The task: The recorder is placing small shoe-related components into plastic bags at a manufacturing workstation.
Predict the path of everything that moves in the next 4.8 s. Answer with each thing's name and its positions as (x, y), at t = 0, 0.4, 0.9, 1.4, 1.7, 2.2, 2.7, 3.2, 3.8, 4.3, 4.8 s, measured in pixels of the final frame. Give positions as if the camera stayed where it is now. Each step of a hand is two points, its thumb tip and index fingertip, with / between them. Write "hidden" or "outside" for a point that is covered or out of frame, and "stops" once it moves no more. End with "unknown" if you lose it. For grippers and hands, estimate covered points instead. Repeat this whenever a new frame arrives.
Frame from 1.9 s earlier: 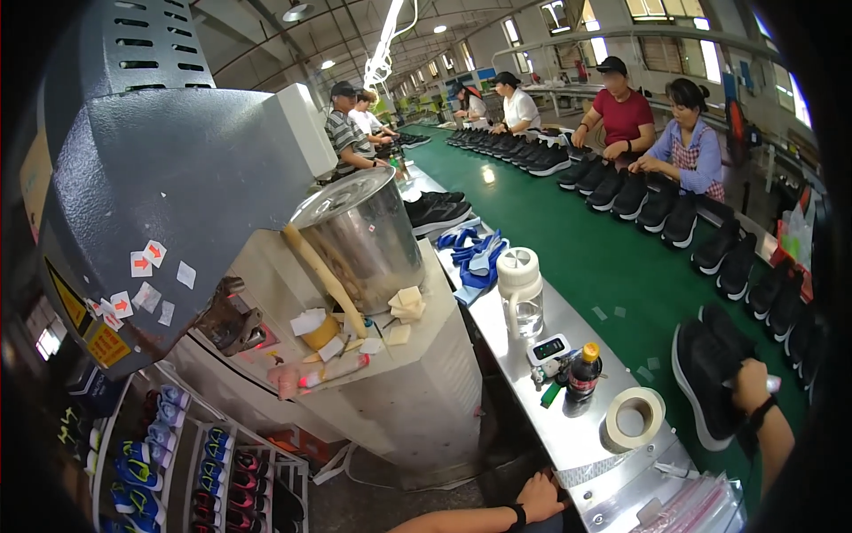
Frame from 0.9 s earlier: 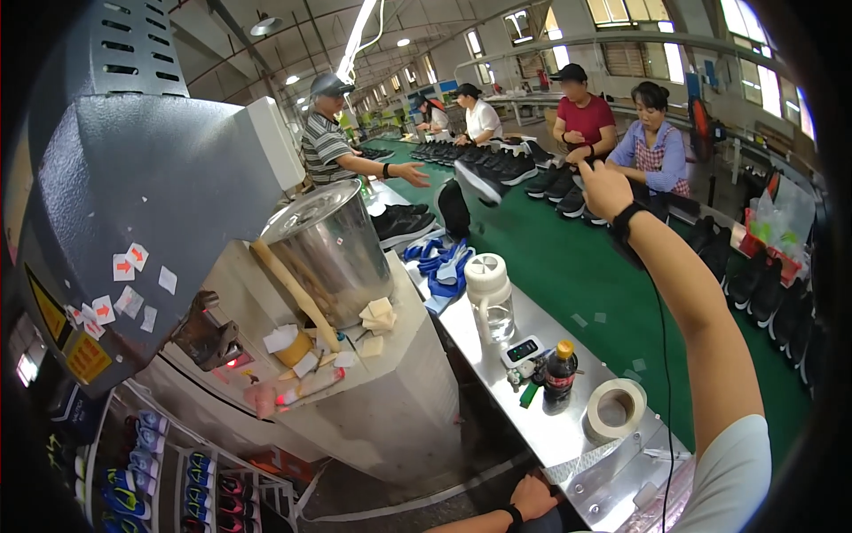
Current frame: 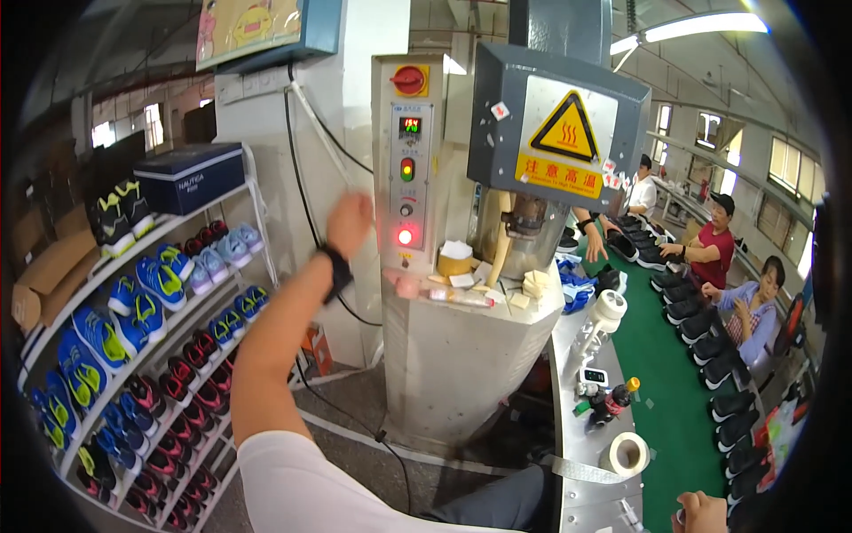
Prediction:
left hand: (373, 211)/(370, 209) (428, 90)/(407, 85) (387, 101)/(374, 98) (348, 75)/(345, 78) (387, 174)/(387, 178) (514, 452)/(516, 445) (526, 455)/(531, 447) (526, 465)/(525, 464) (534, 504)/(538, 504) (520, 532)/outside (592, 474)/(593, 477)
right hand: (683, 514)/(687, 496) outside outside outside outside unknown

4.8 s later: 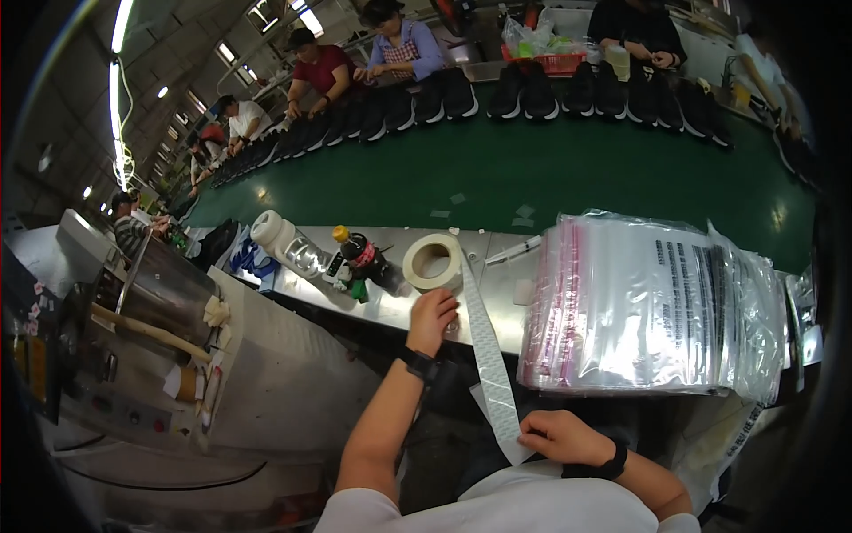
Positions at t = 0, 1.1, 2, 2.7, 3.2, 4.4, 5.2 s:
clear printed plastic bag: (628, 309) (624, 306) (627, 309) (637, 315) (746, 324) (748, 316) (748, 316)
small white label: hidden (567, 365) (579, 300) hidden hidden hidden hidden
small white label: hidden hidden hidden hidden hidden (501, 375) (516, 340)
left hand: (438, 296)/(445, 293) (546, 342)/(557, 357) (572, 287)/(606, 309) (532, 308)/(550, 313) (438, 360)/(439, 353) (506, 379)/(507, 370) (500, 328)/(517, 333)
right hand: (522, 439)/(526, 434) (596, 364)/(611, 352) (633, 328)/(635, 328) (650, 343)/(649, 319) (773, 372)/(795, 361) (511, 378)/(515, 377) (576, 367)/(589, 358)

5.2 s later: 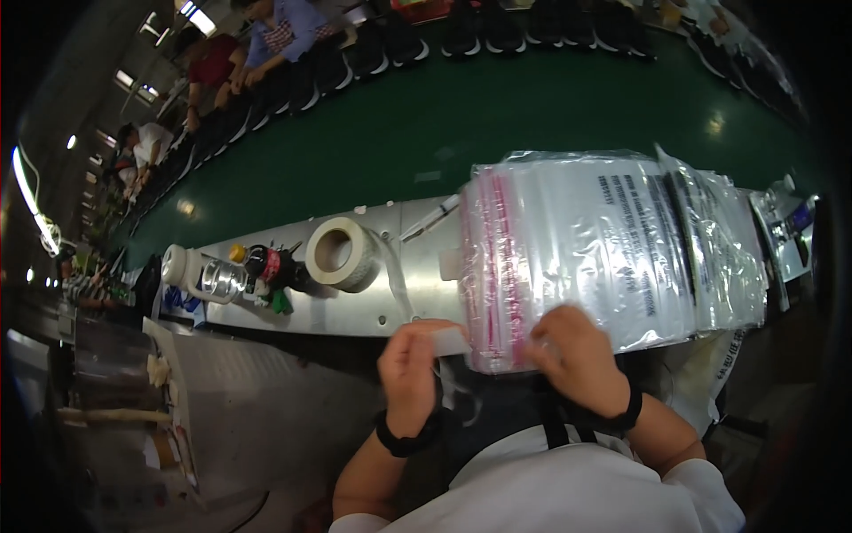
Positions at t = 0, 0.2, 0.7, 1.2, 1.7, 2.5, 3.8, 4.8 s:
clear printed plastic bag: (586, 256) (581, 253) (591, 250) (601, 258) (723, 244) (712, 243) (730, 245) (730, 245)
small white label: (450, 341) (521, 309) (575, 279) hidden hidden hidden hidden hidden
small white label: hidden hidden hidden hidden hidden hidden (449, 368) (587, 264)
left hand: (427, 334)/(450, 331) (490, 297)/(524, 308) (575, 256)/(588, 264) (416, 308)/(439, 298) (382, 353)/(385, 349) (385, 359)/(396, 352) (439, 375)/(444, 370) (579, 242)/(596, 267)
right hand: (531, 350)/(545, 336) (555, 302)/(575, 286) (612, 297)/(612, 289) (630, 284)/(623, 272) (761, 297)/(767, 294) (724, 217)/(725, 206) (457, 381)/(466, 377) (591, 324)/(597, 303)

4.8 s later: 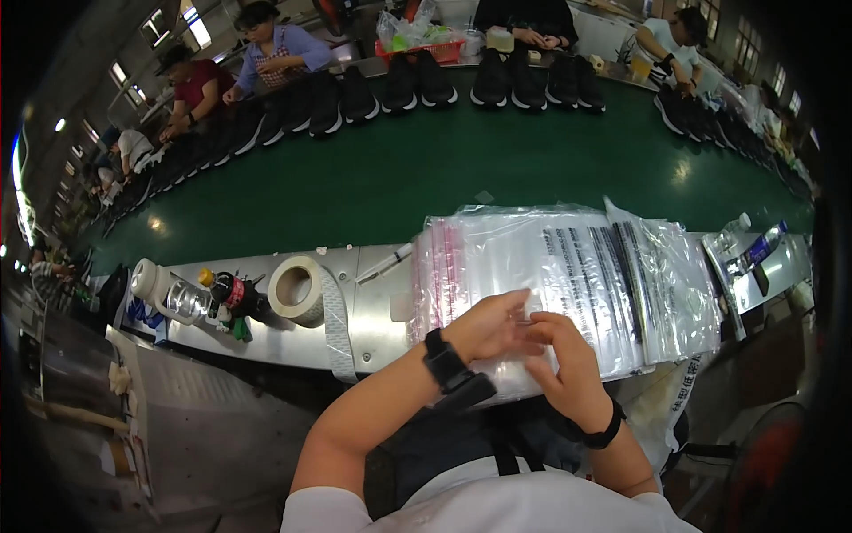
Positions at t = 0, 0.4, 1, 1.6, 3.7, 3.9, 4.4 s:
clear printed plastic bag: (532, 290) (574, 301) (664, 285) (670, 287) (670, 287) (670, 287) hidden
clear printed plastic bag: hidden hidden (519, 305) (519, 305) (541, 296) (544, 297) (666, 293)
left hand: (523, 287)/(539, 310) (351, 361)/(366, 352) (357, 398)/(364, 396) (380, 400)/(375, 384) (491, 289)/(517, 307) (423, 321)/(452, 325) (309, 388)/(305, 376)
right hand: (529, 358)/(535, 339) (629, 289)/(620, 291) (663, 327)/(666, 319) (402, 404)/(402, 401) (505, 387)/(514, 333) (514, 363)/(513, 337) (712, 336)/(712, 338)

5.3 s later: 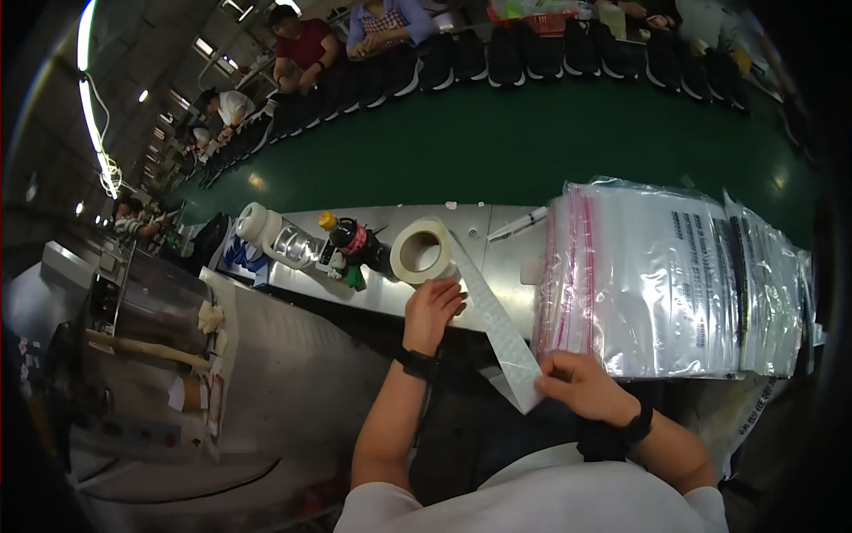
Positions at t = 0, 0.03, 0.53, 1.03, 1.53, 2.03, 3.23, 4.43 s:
roll of white labels: (425, 253) (425, 251) (437, 227) (442, 228) (443, 223) (443, 223) (432, 226) (436, 229)
clear printed plastic bag: (646, 282) (646, 282) (646, 282) (646, 282) (650, 275) (657, 269) (783, 287) (770, 291)
small white label: hidden hidden (520, 380) (529, 374) (602, 292) (643, 297) hidden hidden
left hand: (432, 286)/(447, 283) (424, 280)/(437, 277) (520, 394)/(519, 377) (519, 376)/(526, 375) (585, 282)/(613, 291) (647, 276)/(652, 286) (439, 333)/(433, 326) (460, 326)/(462, 323)
right hand: (538, 384)/(543, 384) (542, 394)/(548, 393) (528, 385)/(528, 381) (529, 379)/(542, 379) (620, 313)/(637, 302) (661, 313)/(666, 307) (795, 325)/(810, 308) (487, 406)/(497, 394)

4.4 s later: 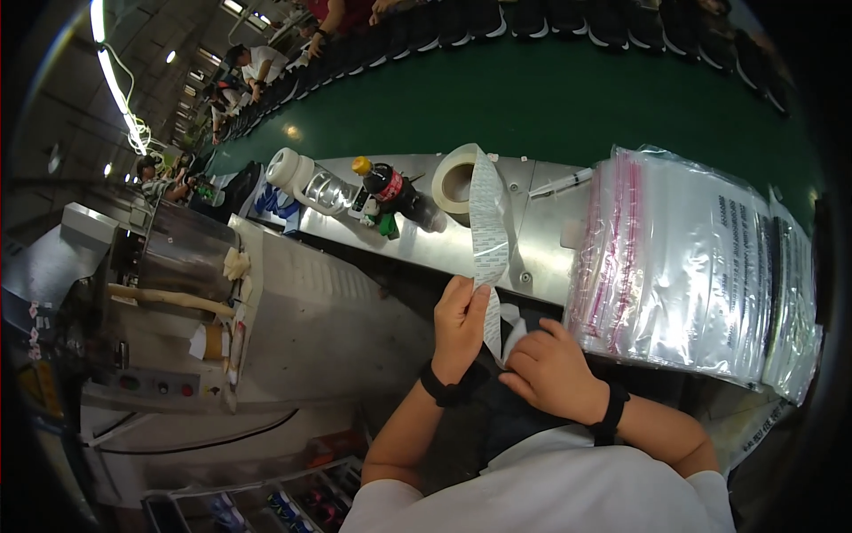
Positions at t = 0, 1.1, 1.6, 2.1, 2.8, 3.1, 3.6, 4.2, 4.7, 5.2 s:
clear printed plastic bag: (679, 264) (679, 264) (697, 264) (704, 264) (708, 262) (703, 264) (748, 279) (803, 308) stops
small white label: hidden (515, 305) (624, 269) (634, 253) hidden hidden hidden hidden hidden hidden
left hand: (488, 290)/(490, 287) (499, 297)/(507, 295) (611, 260)/(632, 266) (618, 239)/(639, 257) (624, 260)/(635, 260) (614, 303)/(624, 305) (588, 343)/(598, 311) (461, 292)/(465, 286) (514, 283)/(523, 281) (501, 282)/(492, 271)
right hand: (508, 378)/(519, 366) (552, 339)/(563, 342) (675, 296)/(688, 294) (670, 294)/(679, 288) (649, 346)/(663, 315) (652, 334)/(664, 326) (812, 289)/(805, 293) unknown

